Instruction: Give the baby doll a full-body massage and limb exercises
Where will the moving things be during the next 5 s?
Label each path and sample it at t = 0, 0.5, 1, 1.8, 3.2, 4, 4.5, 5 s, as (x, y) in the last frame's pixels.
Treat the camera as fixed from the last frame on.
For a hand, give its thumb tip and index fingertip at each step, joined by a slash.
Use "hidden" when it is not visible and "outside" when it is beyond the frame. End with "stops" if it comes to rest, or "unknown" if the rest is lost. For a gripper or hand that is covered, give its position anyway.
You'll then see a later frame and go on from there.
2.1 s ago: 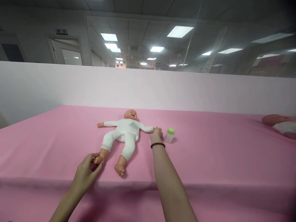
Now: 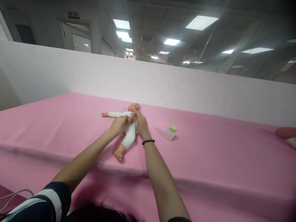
left hand: (127, 122)/(128, 123) (110, 144)/(108, 139) (114, 156)/(111, 151) unknown
right hand: (136, 117)/(133, 113) (159, 124)/(161, 122) unknown

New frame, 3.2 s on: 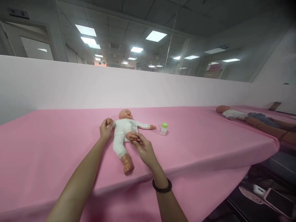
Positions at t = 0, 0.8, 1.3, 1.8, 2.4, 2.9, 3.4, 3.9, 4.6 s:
left hand: (111, 122)/(110, 119) (115, 125)/(116, 121) (111, 124)/(109, 120) (102, 124)/(98, 124) (116, 126)/(116, 122) (103, 124)/(98, 122) (113, 123)/(112, 119) (112, 125)/(112, 120) (105, 122)/(101, 120)
right hand: (134, 141)/(130, 133) (136, 143)/(131, 135) (138, 148)/(136, 139) (144, 163)/(140, 154) (125, 135)/(122, 128) (142, 164)/(143, 157) (131, 140)/(129, 134) (129, 145)/(126, 139) (135, 152)/(131, 148)

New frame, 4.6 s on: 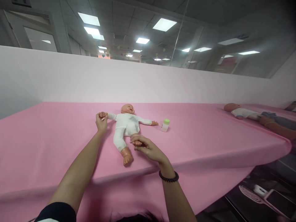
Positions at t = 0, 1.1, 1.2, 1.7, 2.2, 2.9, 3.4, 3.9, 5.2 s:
right hand: (134, 146)/(130, 143) (145, 163)/(142, 156) (143, 158)/(142, 153) (127, 135)/(128, 135) (139, 155)/(141, 155) (126, 139)/(128, 139) (137, 149)/(140, 148) (142, 158)/(140, 155) (140, 129)/(139, 125)

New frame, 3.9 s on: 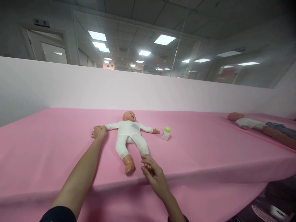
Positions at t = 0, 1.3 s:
left hand: (105, 127)/(100, 127) (139, 132)/(138, 124)
right hand: (143, 167)/(141, 163) (141, 136)/(141, 133)

